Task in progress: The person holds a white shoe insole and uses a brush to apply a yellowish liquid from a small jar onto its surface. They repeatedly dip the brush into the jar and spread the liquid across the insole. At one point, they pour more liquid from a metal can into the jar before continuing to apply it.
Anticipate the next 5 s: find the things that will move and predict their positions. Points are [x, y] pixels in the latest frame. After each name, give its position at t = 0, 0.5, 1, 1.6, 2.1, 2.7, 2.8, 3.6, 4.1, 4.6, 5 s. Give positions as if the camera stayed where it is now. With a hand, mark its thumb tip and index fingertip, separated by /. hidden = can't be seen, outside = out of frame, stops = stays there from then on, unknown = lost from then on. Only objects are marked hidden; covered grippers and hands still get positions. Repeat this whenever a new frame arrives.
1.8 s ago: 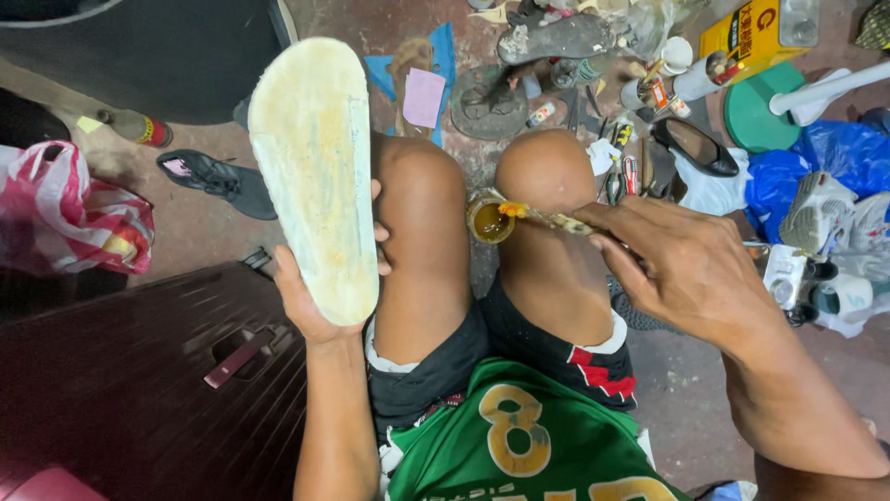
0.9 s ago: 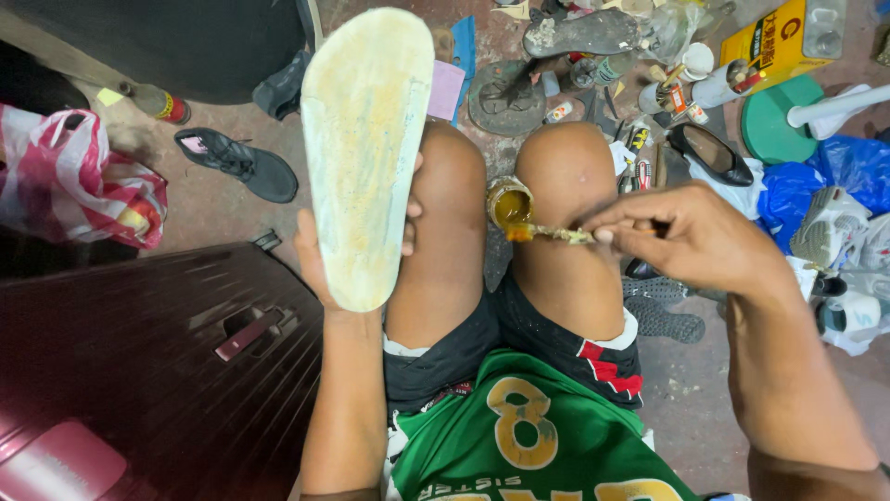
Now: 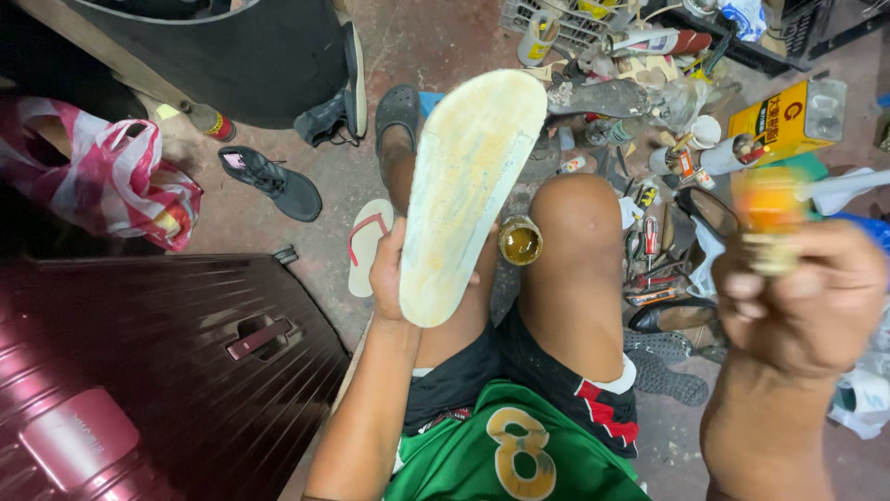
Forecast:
white shoe insole: [462, 192] [463, 195] [465, 199] [463, 194] [461, 199] [457, 189] [458, 190] [458, 205] [419, 280] [414, 283] [411, 291]
glue-crusted brush: [769, 248] [527, 207] [555, 186] [523, 271] [530, 227] [505, 280] [517, 253] [539, 226] [518, 248] [523, 231] [543, 219]
left hand: [394, 219]/[461, 195] [394, 221]/[451, 203] [400, 225]/[455, 210] [397, 221]/[451, 198] [398, 222]/[457, 202] [395, 217]/[450, 190] [396, 220]/[453, 193] [392, 230]/[445, 207] [363, 287]/[414, 267] [355, 291]/[402, 272] [351, 299]/[401, 284]
right hand: [811, 284]/[768, 263] [565, 238]/[551, 204] [586, 231]/[564, 192] [558, 286]/[536, 261] [573, 268]/[542, 230] [551, 299]/[522, 277] [555, 280]/[530, 254] [575, 247]/[562, 218] [547, 266]/[530, 240] [546, 257]/[528, 233] [572, 240]/[562, 216]

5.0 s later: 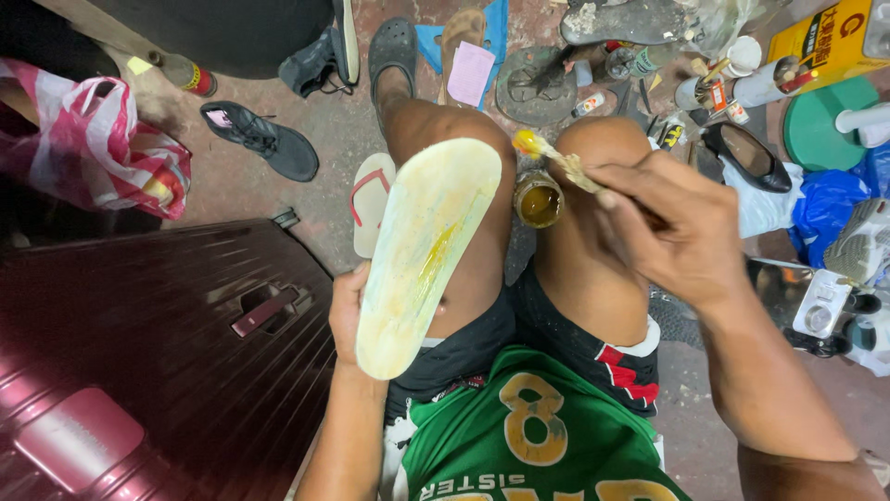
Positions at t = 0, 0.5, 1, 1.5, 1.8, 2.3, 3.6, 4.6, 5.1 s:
glue-crusted brush: [574, 170] [553, 211] [616, 253] [713, 184] [527, 240] [525, 230] [545, 210] [479, 217] [477, 200]
left hand: [358, 266]/[412, 248] [352, 263]/[410, 246] [339, 254]/[399, 239] [342, 253]/[400, 242] [342, 252]/[396, 241] [343, 251]/[395, 237] [346, 258]/[403, 230] [356, 261]/[411, 242] [363, 262]/[416, 246]
right hand: [609, 194]/[598, 166] [574, 223]/[574, 219] [665, 246]/[646, 238] [736, 207]/[719, 186] [576, 250]/[541, 228] [573, 247]/[538, 227] [577, 240]/[569, 212] [506, 245]/[479, 211] [504, 236]/[478, 200]

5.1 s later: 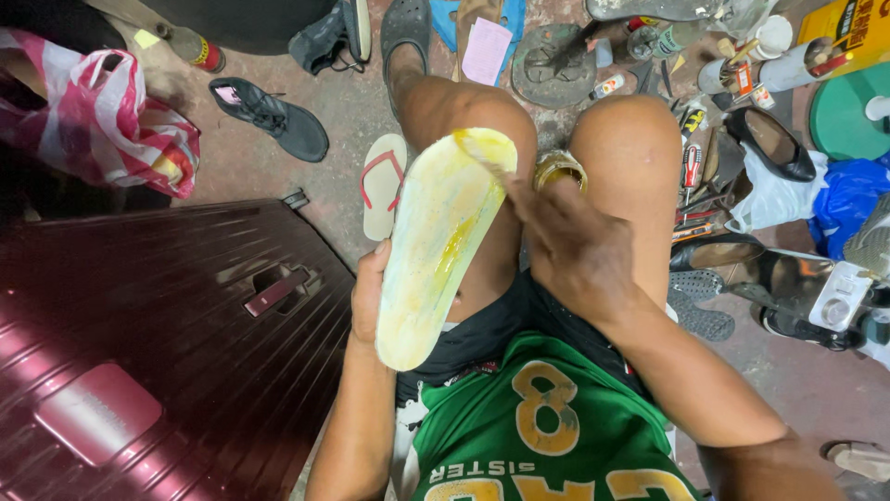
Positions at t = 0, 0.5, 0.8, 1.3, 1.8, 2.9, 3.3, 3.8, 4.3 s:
white shoe insole: [439, 244] [434, 241] [434, 240] [440, 243] [438, 243] [424, 211] [430, 208] [462, 230] [468, 227]
glue-crusted brush: [503, 177] [512, 200] [513, 183] [494, 166] [546, 149] [593, 208] [717, 255] [554, 166] [535, 158]
left hand: [382, 240]/[435, 225] [375, 237]/[429, 222] [375, 240]/[427, 222] [382, 243]/[431, 220] [379, 244]/[431, 225] [344, 227]/[414, 180] [348, 210]/[429, 161] [386, 216]/[469, 182] [393, 215]/[475, 193]
right hand: [529, 215]/[505, 177] [541, 217]/[524, 189] [539, 218]/[526, 179] [521, 203]/[501, 168] [574, 181]/[571, 148] [625, 222]/[611, 199] [756, 270]/[718, 241] [587, 189]/[587, 160] [563, 181]/[556, 151]

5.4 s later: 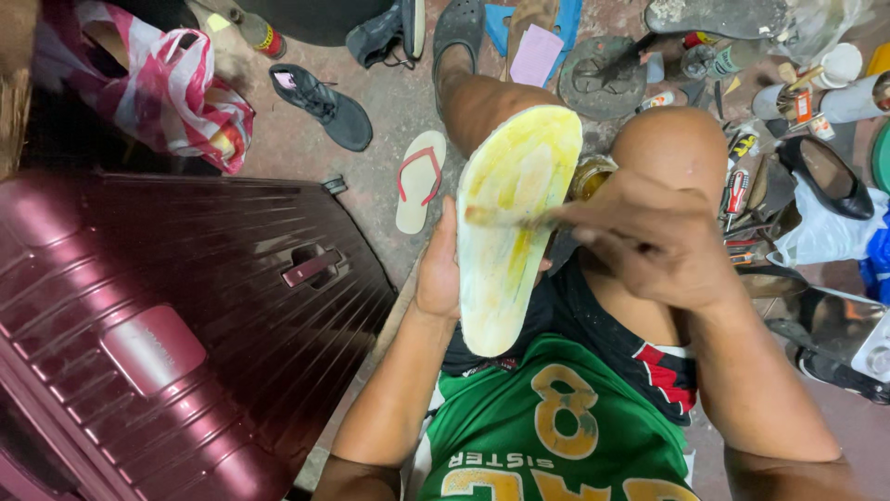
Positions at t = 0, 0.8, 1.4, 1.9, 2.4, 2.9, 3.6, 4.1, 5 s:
white shoe insole: [510, 225] [511, 224] [453, 212] [479, 199] [511, 196] [515, 208] [509, 207] [510, 205] [514, 197]
glue-crusted brush: [540, 218] [547, 176] [632, 203] [754, 227] [616, 204] [594, 137] [586, 138] [551, 174] [539, 191]
left hand: [442, 197]/[528, 189] [444, 190]/[528, 190] [378, 199]/[457, 160] [402, 179]/[475, 152] [439, 168]/[513, 148] [444, 181]/[518, 165] [440, 183]/[509, 163] [446, 177]/[513, 162] [447, 170]/[515, 152]
right hand: [580, 235]/[557, 214] [584, 200]/[581, 178] [652, 221]/[656, 207] [806, 222]/[766, 210] [651, 221]/[643, 199] [623, 159]/[624, 138] [622, 157]/[622, 135] [584, 194]/[567, 175] [585, 208]/[554, 191]

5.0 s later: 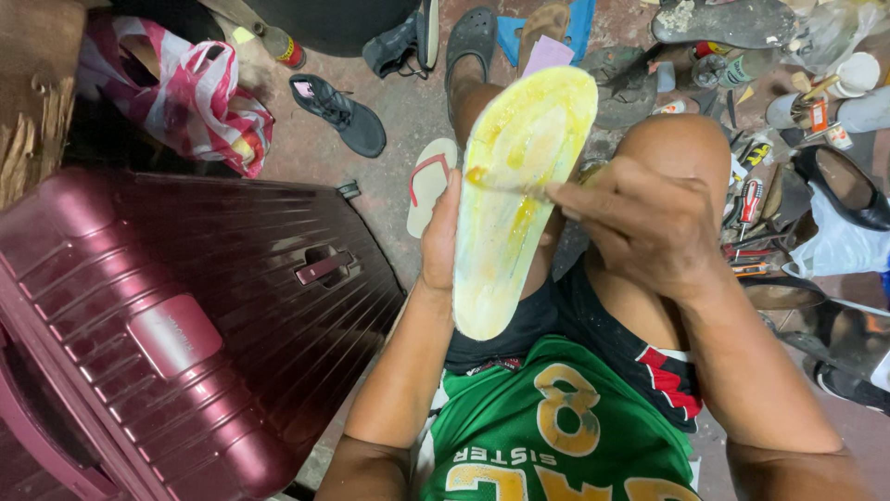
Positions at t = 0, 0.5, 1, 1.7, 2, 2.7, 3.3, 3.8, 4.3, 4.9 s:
white shoe insole: [516, 198] [513, 197] [466, 199] [491, 185] [516, 184] [515, 171] [504, 163] [558, 197] [544, 182] [507, 134]
glue-crusted brush: [538, 191] [525, 218] [694, 219] [766, 213] [612, 176] outside [663, 285] [632, 182] [580, 210] [547, 268]
left hand: [451, 171]/[517, 155] [444, 172]/[507, 152] [400, 184]/[466, 161] [421, 166]/[484, 142] [447, 163]/[509, 134] [438, 148]/[500, 114] [422, 145]/[504, 112] [484, 167]/[551, 140] [467, 146]/[545, 141] [437, 118]/[507, 95]
right hand: [582, 208]/[552, 191] [568, 231]/[541, 217] [737, 235]/[722, 215] [802, 214]/[769, 195] [653, 198]/[654, 169] outside [692, 296]/[674, 282] [672, 201]/[670, 172] [610, 221]/[598, 205] [585, 273]/[559, 255]

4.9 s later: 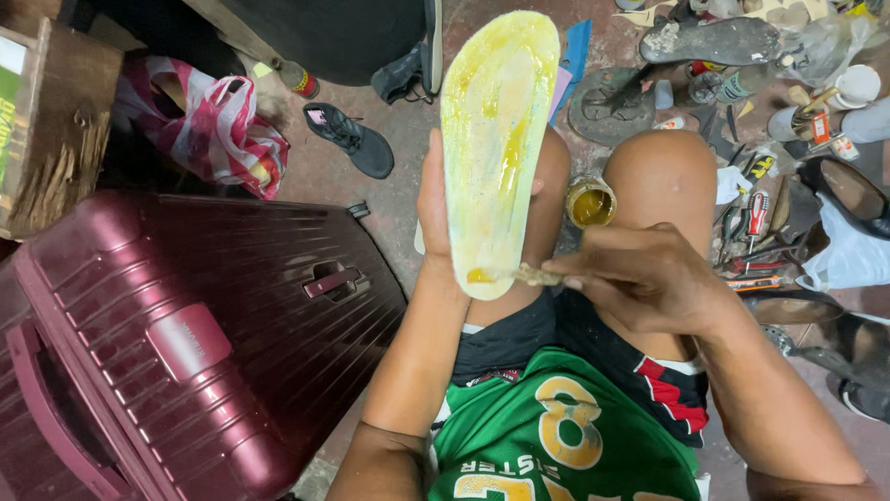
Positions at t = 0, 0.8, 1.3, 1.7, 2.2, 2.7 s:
white shoe insole: [495, 150] [446, 157] [457, 158] [503, 140] [542, 143] [494, 125]
glue-crusted brush: [537, 277] [664, 228] [635, 230] [735, 230] [557, 258] [570, 232]
left hand: [430, 137]/[494, 115] [395, 154]/[446, 129] [390, 163]/[448, 132] [433, 140]/[501, 112] [471, 132]/[541, 110] [430, 124]/[495, 101]
right hand: [574, 281]/[546, 263] [710, 244]/[701, 227] [665, 240]/[662, 228] [758, 248]/[739, 226] [597, 269]/[575, 247] [601, 256]/[588, 236]

